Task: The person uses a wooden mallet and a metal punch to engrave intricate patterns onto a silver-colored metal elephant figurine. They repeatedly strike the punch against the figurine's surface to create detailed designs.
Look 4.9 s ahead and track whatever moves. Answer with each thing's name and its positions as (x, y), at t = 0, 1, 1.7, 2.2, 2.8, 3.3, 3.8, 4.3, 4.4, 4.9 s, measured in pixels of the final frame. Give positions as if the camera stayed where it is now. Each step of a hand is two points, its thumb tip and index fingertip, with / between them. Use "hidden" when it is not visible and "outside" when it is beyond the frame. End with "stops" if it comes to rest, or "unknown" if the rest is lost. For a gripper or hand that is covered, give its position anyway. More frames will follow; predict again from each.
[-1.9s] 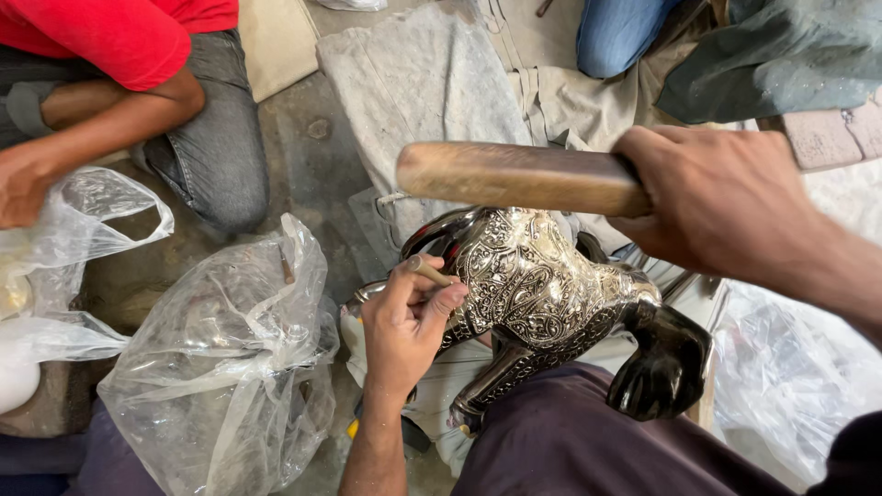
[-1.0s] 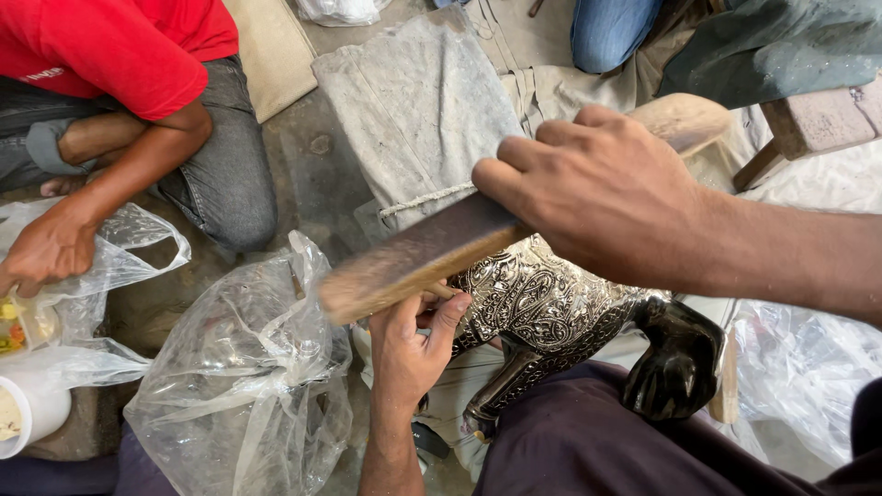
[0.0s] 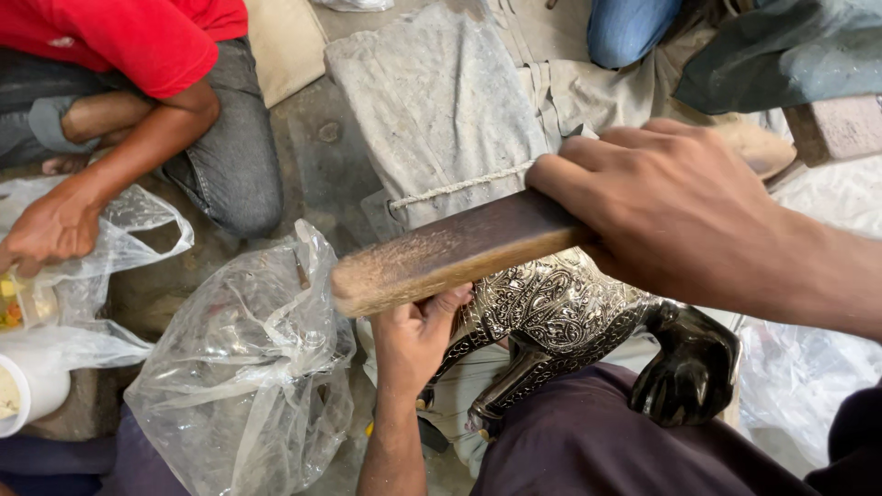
wooden mallet: (544, 223) (616, 207) (670, 239) (712, 206) (701, 224) (767, 176) (816, 174) (832, 200) (687, 258) (810, 188)
metal punch: (454, 284) (450, 270) (490, 289) (499, 280) (510, 283) (511, 282) (519, 282) (518, 283) (509, 296) (519, 290)
left hand: (463, 286)/(456, 275) (467, 280)/(452, 258) (496, 306)/(500, 279) (484, 298)/(504, 267) (478, 306)/(509, 266) (474, 303)/(508, 270) (476, 300)/(513, 274) (476, 301)/(514, 276) (480, 307)/(511, 282) (484, 304)/(509, 279)
right hand: (556, 214)/(557, 187) (640, 239)/(618, 172) (707, 238)/(667, 196) (674, 273)/(677, 212) (684, 258)/(680, 192) (683, 261)/(697, 196) (699, 258)/(717, 207) (716, 242)/(737, 203) (715, 257)/(686, 223) (709, 243)/(719, 206)

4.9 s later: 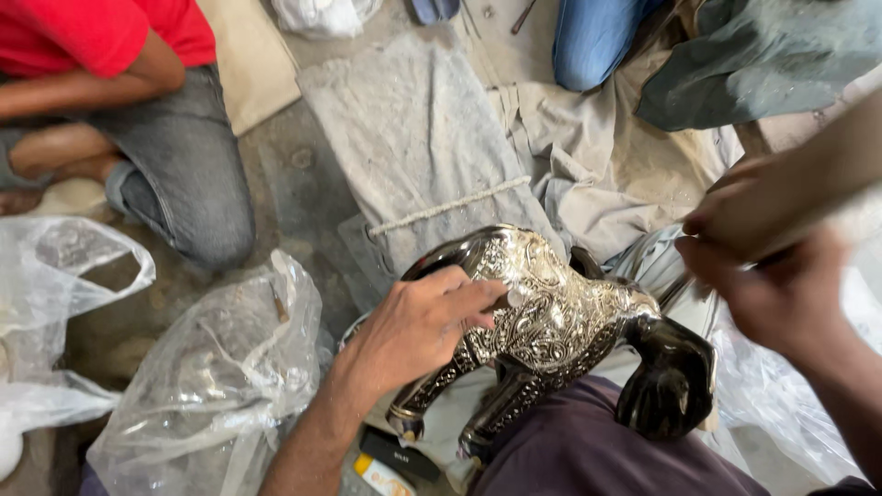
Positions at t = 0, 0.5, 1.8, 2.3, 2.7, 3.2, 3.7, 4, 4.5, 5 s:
wooden mallet: (779, 196) (644, 250) (609, 205) (624, 217) (634, 229) (639, 231) (621, 175) (623, 142) (609, 207) (598, 167)
metal punch: (507, 300) (465, 282) (469, 274) (474, 272) (475, 271) (462, 265) (465, 271) (465, 271) (462, 281) (457, 271)
left hand: (472, 316)/(497, 290) (476, 306)/(469, 267) (473, 297)/(471, 261) (466, 294)/(469, 265) (472, 296)/(470, 266) (471, 293)/(466, 259) (476, 301)/(468, 267) (478, 300)/(466, 269) (475, 302)/(464, 275) (471, 296)/(465, 273)
right hand: (688, 249)/(695, 214) (673, 249)/(637, 220) (631, 227)/(605, 182) (650, 234)/(628, 193) (655, 243)/(635, 191) (670, 232)/(641, 209) (625, 213)/(619, 149) (612, 218)/(610, 152) (631, 193)/(604, 176) (631, 203)/(613, 168)

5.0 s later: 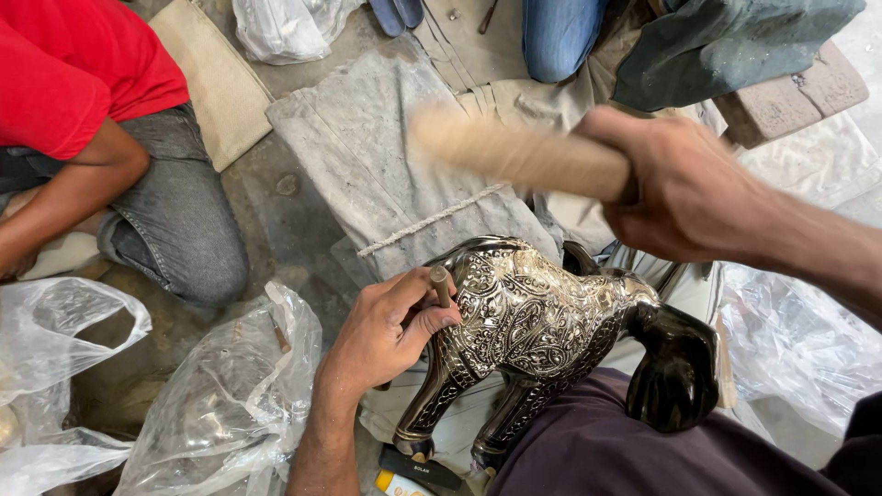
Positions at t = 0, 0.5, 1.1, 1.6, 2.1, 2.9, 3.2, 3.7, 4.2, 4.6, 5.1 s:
wooden mallet: (572, 165) (566, 176) (613, 224) (596, 198) (563, 177) (583, 116) (576, 199) (590, 181) (626, 160) (610, 225) (669, 142)
metal punch: (441, 288) (443, 285) (427, 271) (453, 288) (451, 277) (450, 279) (452, 291) (460, 282) (465, 283) (466, 293) (466, 279)
right hand: (610, 198)/(588, 165) (602, 208)/(578, 181) (640, 238)/(613, 196) (620, 192)/(614, 184) (576, 200)/(583, 173) (566, 197)/(597, 187) (583, 187)/(589, 176) (596, 205)/(584, 162) (595, 214)/(596, 177) (640, 217)/(637, 203) (592, 209)/(608, 195)

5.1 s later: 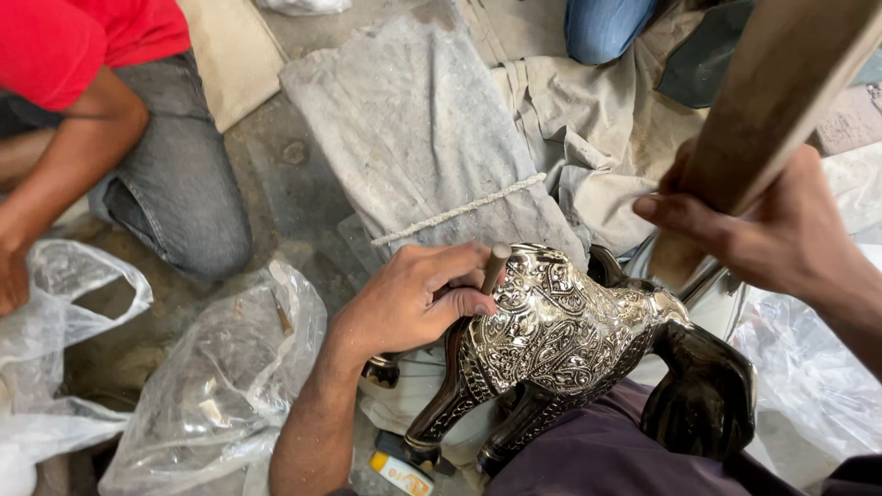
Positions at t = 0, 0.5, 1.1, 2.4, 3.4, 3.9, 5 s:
wooden mallet: (744, 138) (675, 175) (670, 251) (625, 185) (651, 183) (736, 143) (614, 255)
metal punch: (493, 269) (492, 270) (479, 270) (483, 277) (481, 276) (468, 262) (383, 421)
engraved metal elephant figurine: (569, 328) (569, 328) (569, 328) (569, 328) (569, 328) (569, 328) (530, 312)
left hand: (496, 309)/(486, 274) (496, 305)/(493, 272) (497, 310)/(481, 279) (505, 311)/(482, 283) (496, 310)/(483, 279) (490, 295)/(476, 273) (415, 415)/(395, 404)
right hand: (641, 205)/(659, 190) (661, 218)/(657, 178) (706, 258)/(663, 211) (686, 202)/(637, 157) (703, 235)/(674, 163) (677, 215)/(715, 117) (631, 301)/(628, 242)

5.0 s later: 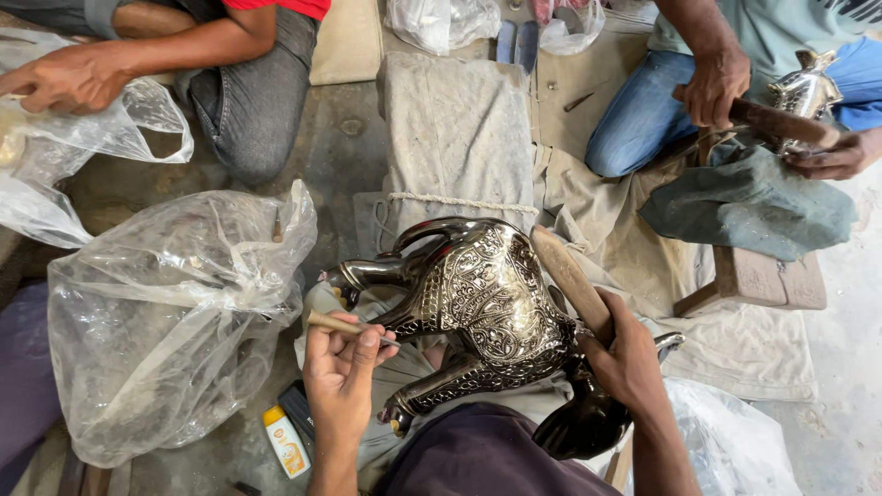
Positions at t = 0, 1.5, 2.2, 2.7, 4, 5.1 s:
wooden mallet: (582, 293) (621, 204) (617, 213) (625, 182) (609, 231) (642, 305)
metal punch: (342, 327) (499, 206) (501, 207) (505, 206) (504, 224) (501, 236)
engraved metal elephant figurine: (499, 306) (520, 335) stops
left hand: (371, 335)/(358, 320) (493, 238)/(491, 210) (499, 235)/(492, 218) (503, 234)/(492, 217) (502, 251)/(489, 237) (488, 262)/(499, 237)
right hand: (582, 337)/(595, 286) (614, 251)/(618, 221) (642, 241)/(625, 205) (616, 236)/(618, 198) (630, 248)/(619, 218) (658, 325)/(655, 278)

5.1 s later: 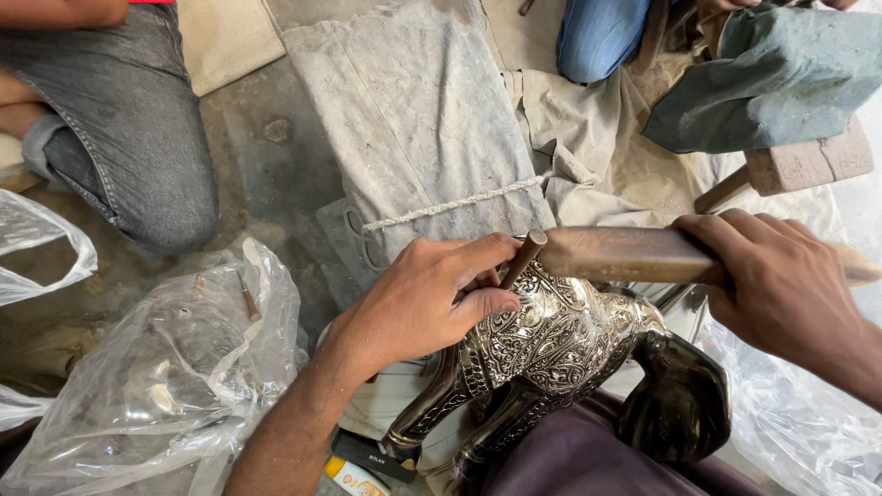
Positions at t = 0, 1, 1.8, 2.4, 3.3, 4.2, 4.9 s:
wooden mallet: (682, 256) (671, 233) (669, 241) (676, 241) (668, 254) (683, 179) (675, 232)
metal punch: (521, 262) (510, 281) (508, 281) (516, 282) (517, 269) (513, 264) (511, 272)
left hand: (517, 307)/(516, 259) (517, 315)/(504, 280) (515, 316)/(498, 284) (513, 322)/(517, 278) (522, 310)/(512, 274) (513, 304)/(504, 265) (515, 307)/(510, 274)
right hand: (705, 276)/(692, 221) (691, 233)/(685, 205) (695, 249)/(683, 208) (692, 283)/(693, 219) (692, 265)/(669, 227) (673, 243)/(675, 188) (707, 251)/(696, 197)

